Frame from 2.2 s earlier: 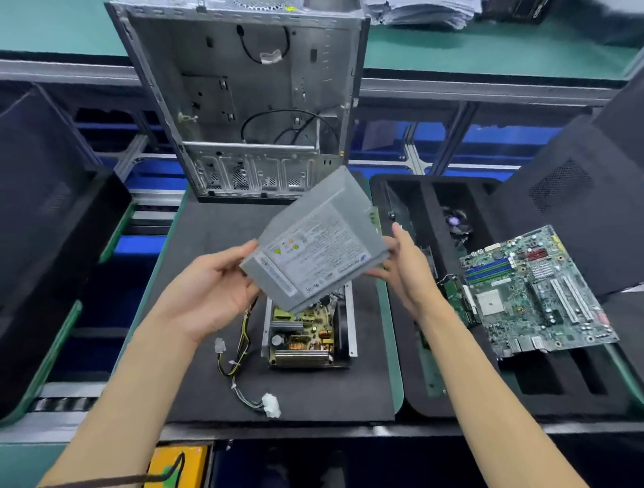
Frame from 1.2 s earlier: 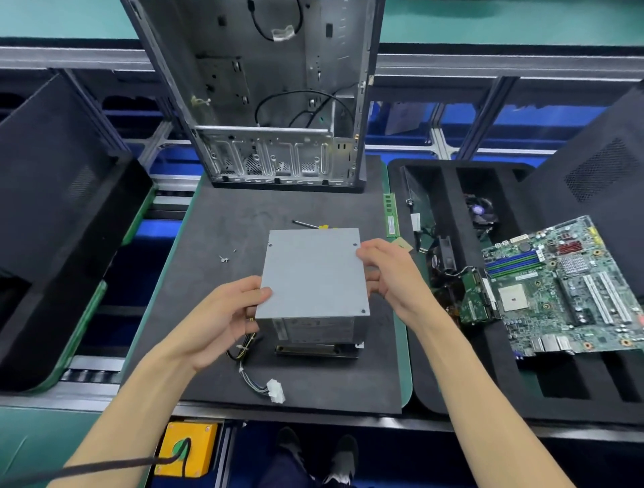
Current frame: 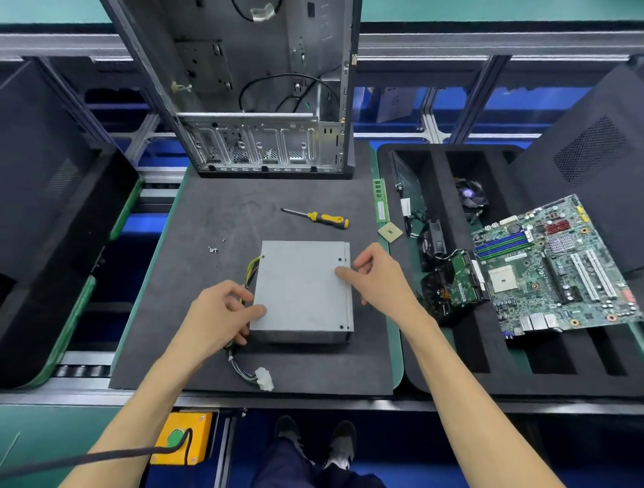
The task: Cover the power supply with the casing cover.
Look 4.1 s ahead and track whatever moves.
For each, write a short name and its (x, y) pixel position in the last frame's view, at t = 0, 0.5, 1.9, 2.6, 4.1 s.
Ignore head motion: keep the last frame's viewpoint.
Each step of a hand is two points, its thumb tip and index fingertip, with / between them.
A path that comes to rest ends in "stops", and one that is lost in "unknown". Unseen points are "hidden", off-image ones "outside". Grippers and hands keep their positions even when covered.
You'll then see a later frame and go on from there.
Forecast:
power supply unit with wires: (302, 338) (302, 338) (302, 338) (302, 338) (305, 294)
left hand: (263, 306)/(252, 302) (251, 301)/(255, 302) (259, 299)/(270, 301) (260, 301)/(259, 298) (265, 299)/(268, 270)
right hand: (338, 266)/(358, 268) (341, 264)/(352, 277) (340, 269)/(349, 278) (336, 275)/(355, 273) (329, 297)/(346, 233)

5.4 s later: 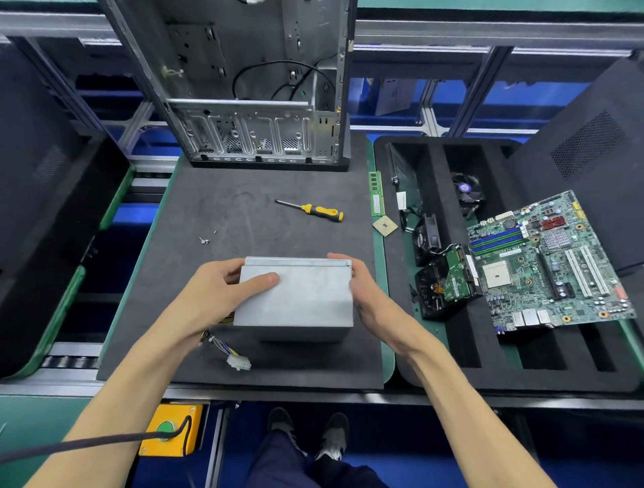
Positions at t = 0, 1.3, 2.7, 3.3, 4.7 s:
left hand: (275, 276)/(275, 266) (278, 275)/(270, 264) (284, 275)/(275, 262) (281, 265)/(272, 260) (290, 263)/(266, 269)
right hand: (330, 285)/(327, 259) (331, 275)/(323, 258) (340, 257)/(324, 255) (328, 276)/(324, 253) (327, 270)/(323, 256)

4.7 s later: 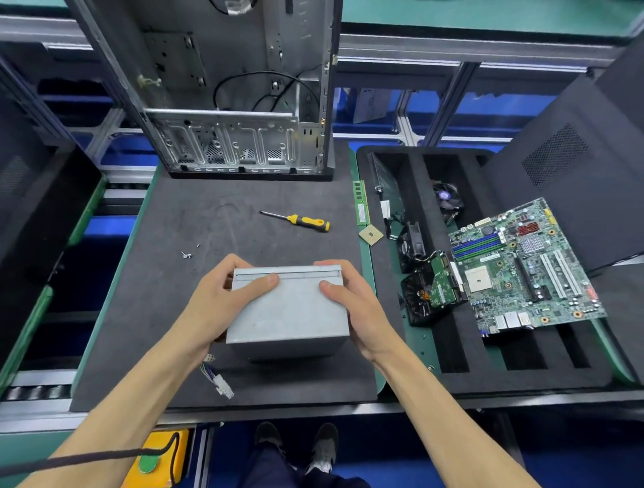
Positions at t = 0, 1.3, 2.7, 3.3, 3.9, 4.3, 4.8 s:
gray metal casing cover: (289, 307) (290, 279) (252, 252) (238, 229) (256, 215) (287, 210) (273, 289)
power supply unit with wires: (289, 350) (293, 330) (311, 286) (304, 286) (270, 256) (273, 268) (271, 329)
left hand: (282, 279)/(256, 285) (267, 325)/(261, 261) (249, 328)/(255, 271) (277, 287)/(264, 210) (216, 232)/(227, 219) (214, 281)/(209, 236) (254, 280)/(237, 249)
right hand: (319, 284)/(314, 269) (309, 333)/(325, 265) (347, 292)/(358, 243) (339, 290)/(355, 223) (302, 269)/(320, 221) (307, 284)/(339, 203) (305, 336)/(317, 255)

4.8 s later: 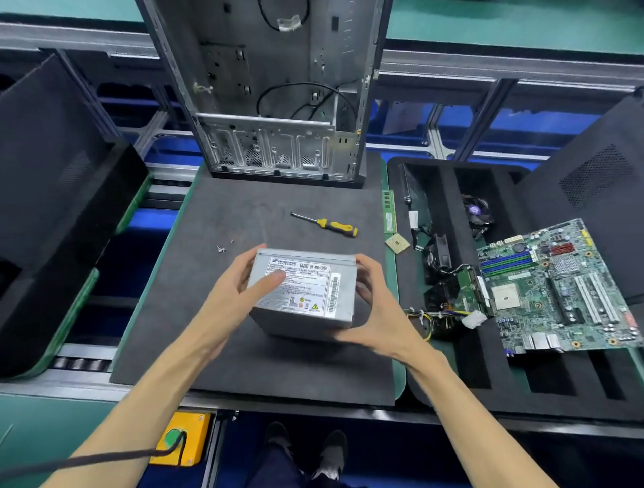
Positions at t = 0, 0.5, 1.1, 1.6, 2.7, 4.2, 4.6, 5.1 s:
gray metal casing cover: (303, 286) (308, 288) (307, 285) (314, 286) (308, 260) (300, 301) (304, 288) (304, 283)
power supply unit with wires: (299, 324) (303, 328) (304, 327) (316, 329) (313, 314) (298, 349) (303, 338) (303, 328)
left hand: (288, 275)/(272, 245) (291, 280)/(274, 246) (288, 279)/(279, 252) (304, 328)/(294, 245) (240, 260)/(268, 255) (264, 302)/(275, 306) (274, 286)/(284, 292) (278, 279)/(288, 291)
right hand: (330, 334)/(347, 257) (343, 278)/(343, 257) (346, 276)/(341, 266) (346, 276)/(343, 267) (349, 255)/(351, 248) (336, 293)/(335, 277) (343, 278)/(338, 262) (344, 270)/(334, 256)

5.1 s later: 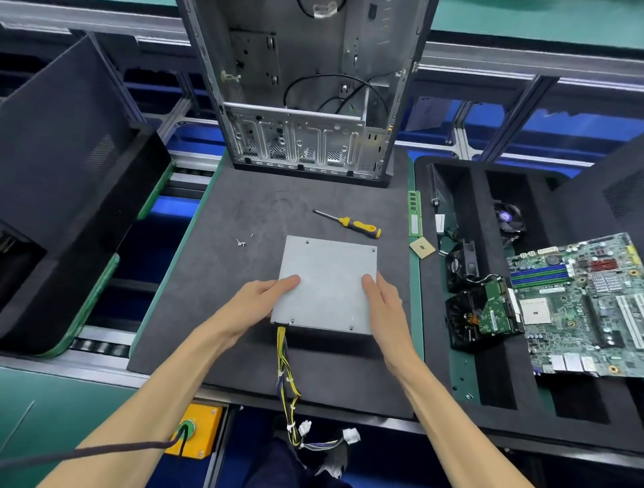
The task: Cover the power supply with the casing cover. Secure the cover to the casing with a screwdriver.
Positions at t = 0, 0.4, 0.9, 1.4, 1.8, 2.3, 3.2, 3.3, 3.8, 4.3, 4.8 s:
yellow and black screwdriver: (351, 223) (351, 223) (347, 222) (300, 183) (289, 203) (293, 199) (327, 229) (329, 233) (339, 254) (349, 255) (365, 249)
small silver screw: hidden hidden hidden hidden hidden hidden (278, 204) (285, 203) (290, 221) (294, 228) (303, 244)
left hand: (300, 279)/(309, 291) (299, 276)/(300, 297) (244, 242)/(256, 249) (225, 274)/(234, 271) (223, 250)/(232, 245) (233, 240)/(236, 241) (273, 208)/(276, 205) (278, 210)/(282, 210) (286, 221)/(290, 222) (291, 224)/(296, 231) (310, 251)/(310, 242)
right hand: (369, 274)/(358, 259) (359, 271)/(361, 271) (351, 223)/(358, 214) (304, 187)/(302, 190) (293, 207)/(294, 210) (295, 202)/(294, 208) (328, 230)/(329, 236) (329, 236)/(331, 241) (339, 258)/(342, 263) (360, 261)/(364, 251) (389, 246)/(389, 236)

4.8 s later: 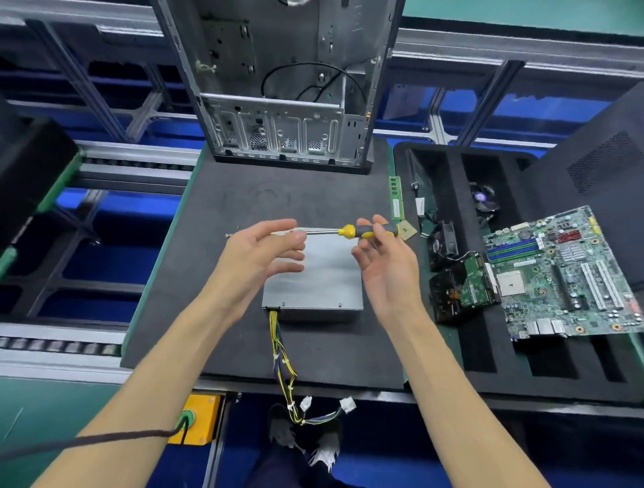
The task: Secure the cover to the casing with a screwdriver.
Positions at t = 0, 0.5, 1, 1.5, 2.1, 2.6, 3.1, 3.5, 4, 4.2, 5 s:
yellow and black screwdriver: (350, 231) (329, 252) (306, 263) (283, 271) (276, 270) (271, 277) (269, 276) (272, 280) (282, 280) (273, 278) (290, 283)
small silver screw: (291, 230) (287, 293) (277, 308) (275, 310) (273, 311) (272, 313) (273, 315) (274, 317) stops
left hand: (299, 235)/(298, 227) (276, 298)/(272, 294) stops
right hand: (373, 227)/(372, 218) (350, 233)/(347, 219) (314, 246)/(308, 234) (278, 249)/(266, 244) (276, 233)/(247, 237) (251, 254)/(263, 246) (266, 242)/(242, 236) (266, 250)/(262, 245) (269, 244)/(268, 242) (271, 246)/(251, 243) (266, 256)/(288, 253)

